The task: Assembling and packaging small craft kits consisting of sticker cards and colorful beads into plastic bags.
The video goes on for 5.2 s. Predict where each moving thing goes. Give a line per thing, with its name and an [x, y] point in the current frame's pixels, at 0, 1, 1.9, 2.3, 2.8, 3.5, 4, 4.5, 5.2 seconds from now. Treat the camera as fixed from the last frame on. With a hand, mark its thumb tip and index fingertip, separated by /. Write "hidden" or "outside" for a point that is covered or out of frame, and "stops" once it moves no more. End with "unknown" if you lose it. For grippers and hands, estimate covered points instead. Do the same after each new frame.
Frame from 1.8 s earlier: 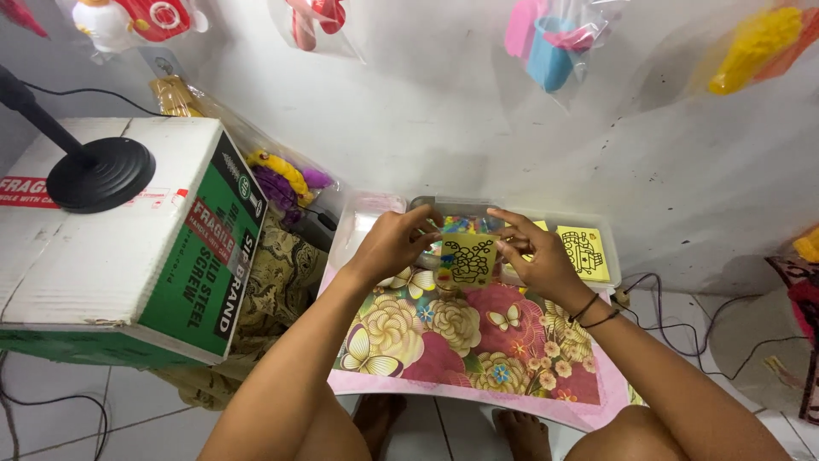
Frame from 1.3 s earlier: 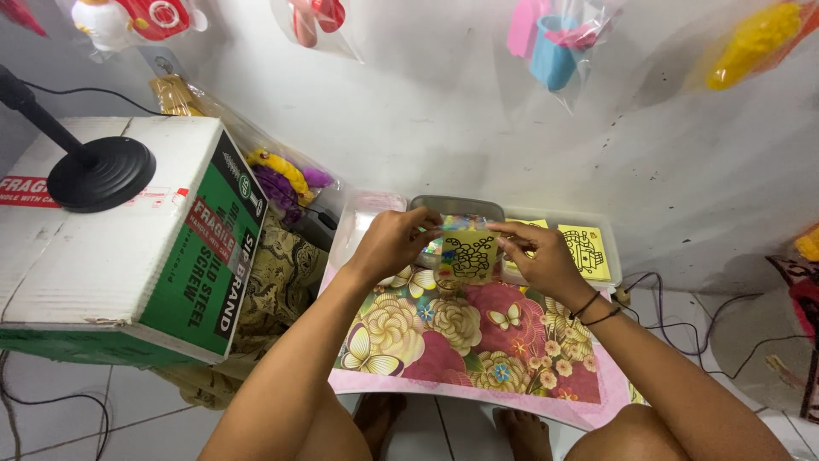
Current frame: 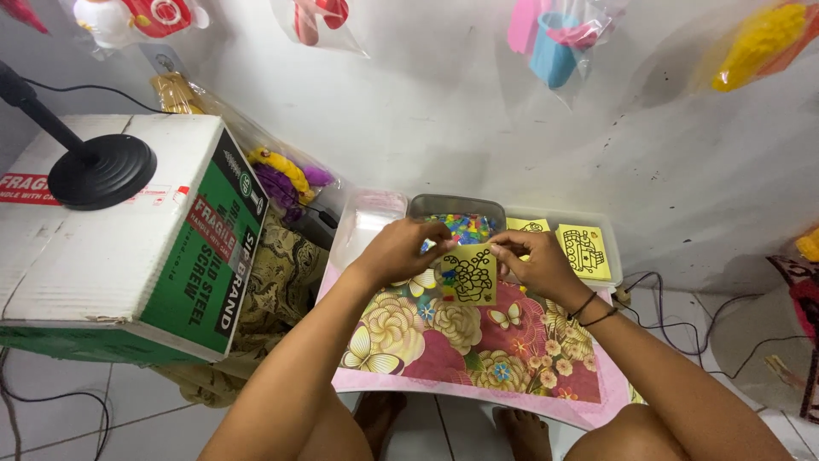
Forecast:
bagged yellow grape card with beads: [468, 274] [470, 263] [471, 266] [473, 268] [467, 263] stops
left hand: [447, 245]/[444, 241] [459, 255]/[458, 246] [456, 254]/[458, 245] [457, 277]/[456, 240] [461, 268]/[453, 230] [463, 257]/[449, 225] [471, 254]/[447, 226] [471, 254]/[446, 227] [473, 261]/[444, 232]
right hand: [495, 248]/[487, 248] [476, 275]/[462, 218] [478, 270]/[461, 231] [477, 261]/[467, 225] [492, 257]/[490, 208] [487, 272]/[481, 206] [478, 271]/[479, 208] [493, 274]/[476, 211] [490, 248]/[493, 203]

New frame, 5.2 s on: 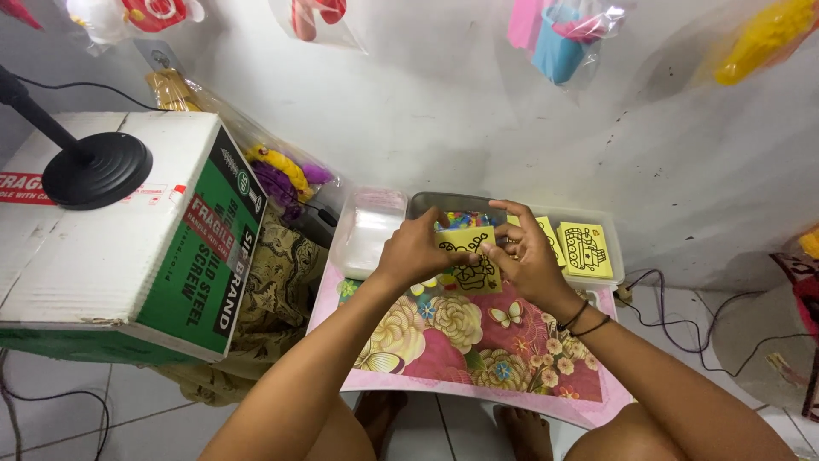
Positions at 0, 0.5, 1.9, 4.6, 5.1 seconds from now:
bagged yellow grape card with beads: [470, 260] [480, 254] [562, 245] [662, 351] [646, 338]
left hand: [473, 260]/[444, 230] [449, 243]/[445, 240] [408, 272]/[402, 275] unknown
right hand: [490, 246]/[493, 201] [498, 237]/[502, 211] [586, 223]/[582, 223] [664, 351]/[669, 338] [671, 345]/[673, 331]

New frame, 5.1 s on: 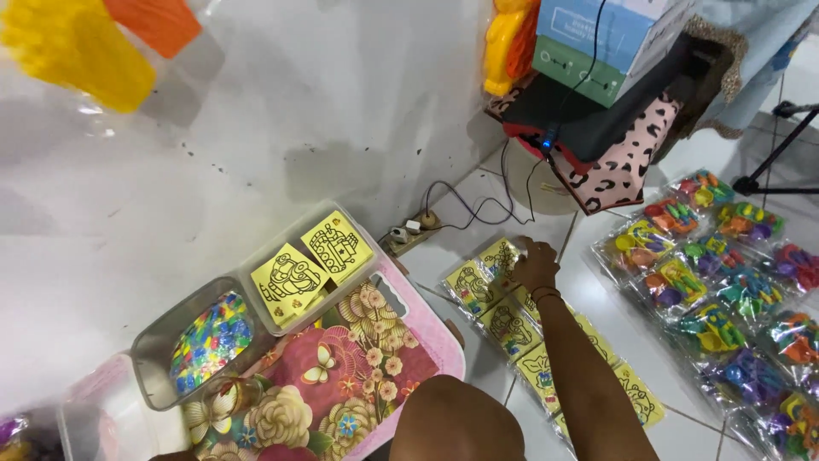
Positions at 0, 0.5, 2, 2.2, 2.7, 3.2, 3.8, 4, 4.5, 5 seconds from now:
bagged yellow grape card with beads: [503, 262] [473, 339] hidden hidden hidden hidden hidden hidden hidden hidden
right hand: [521, 256]/[516, 241] [415, 284]/[412, 278] outside outside outside outside outside outside outside outside

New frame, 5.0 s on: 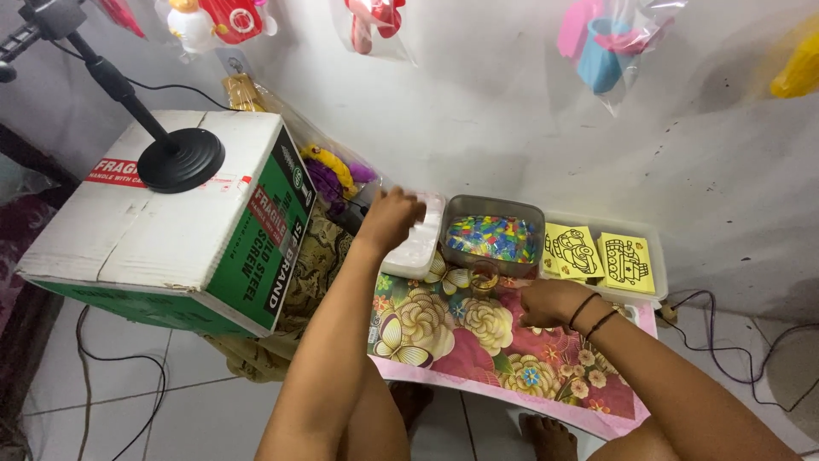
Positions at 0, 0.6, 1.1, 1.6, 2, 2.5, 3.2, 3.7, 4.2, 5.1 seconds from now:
clear plastic bag: hidden [425, 210] [507, 242] [503, 243] [508, 278] [519, 265] [512, 259] [509, 261] [508, 262] [508, 278]
left hand: [410, 227]/[417, 226] [421, 194]/[426, 193] [495, 227]/[510, 223] [466, 226]/[464, 224] [495, 258]/[497, 244] [505, 266]/[491, 258] [493, 254]/[491, 248] [492, 256]/[489, 241] [490, 256]/[483, 247] [500, 287]/[506, 266]
right hand: [524, 325]/[543, 325] [517, 306]/[531, 300] [511, 267]/[516, 229] [550, 243]/[550, 237] [533, 260]/[533, 262] [549, 237]/[541, 247] [536, 246]/[527, 239] [532, 250]/[529, 244] [528, 247]/[520, 240] [524, 271]/[510, 269]

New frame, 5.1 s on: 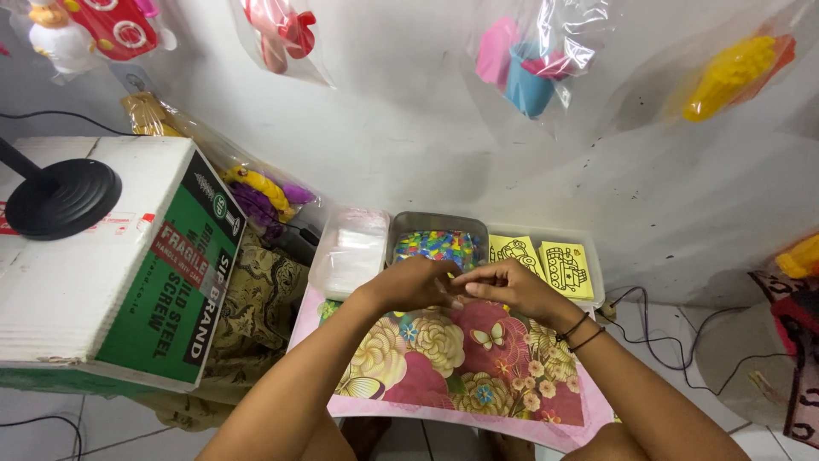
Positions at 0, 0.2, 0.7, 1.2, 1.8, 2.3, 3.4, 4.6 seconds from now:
clear plastic bag: [457, 295] [457, 297] [460, 305] [455, 298] [454, 280] [440, 265] [439, 264] [438, 283]
left hand: [449, 305]/[454, 282] [460, 317]/[454, 296] [464, 330]/[469, 289] [439, 327]/[462, 271] [441, 305]/[461, 254] [430, 298]/[439, 245] [426, 301]/[437, 248] [426, 290]/[448, 292]
right hand: [472, 287]/[458, 285] [471, 298]/[456, 292] [471, 328]/[473, 326] [468, 333]/[457, 321] [478, 306]/[458, 300] [521, 262]/[512, 248] [530, 255]/[531, 232] [530, 235]/[532, 229]

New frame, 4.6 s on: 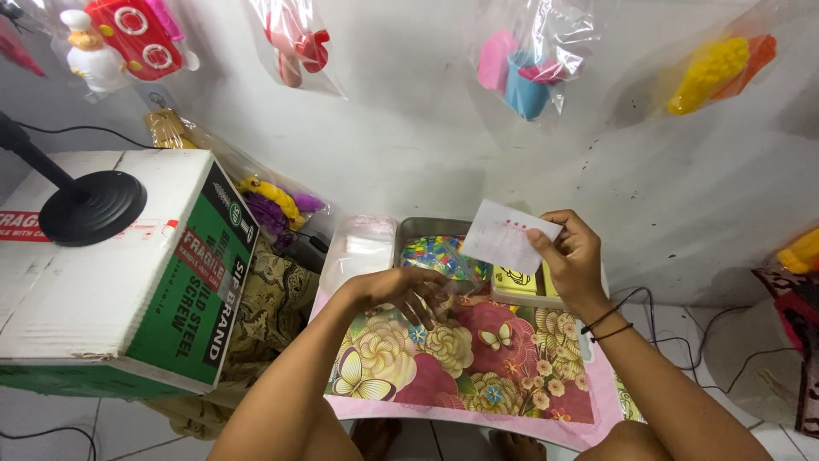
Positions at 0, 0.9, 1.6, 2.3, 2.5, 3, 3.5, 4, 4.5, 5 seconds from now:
clear plastic bag: [444, 282] [440, 298] [438, 311] [446, 298] [450, 291] [448, 284] [450, 277] [448, 284] [443, 289] [426, 249]
yellow car picture card: [509, 237] [487, 270] [479, 286] [472, 271] [467, 267] [462, 269] [449, 280] [441, 292] [437, 293] [411, 252]
left hand: [433, 288]/[454, 292] [427, 288]/[455, 296] [447, 302]/[454, 315] [438, 268]/[436, 266] [433, 266]/[431, 263] [437, 262]/[436, 255] [441, 264]/[438, 259] [444, 265]/[443, 259] [446, 291]/[447, 247] [410, 259]/[412, 222]
right hand: [531, 233]/[533, 227] [507, 257]/[505, 239] [491, 291]/[476, 263] [504, 285]/[480, 273] [512, 261]/[492, 224] [490, 257]/[489, 239] [482, 272]/[478, 256] [477, 280]/[469, 265] [478, 275]/[470, 270] [483, 249]/[474, 248]

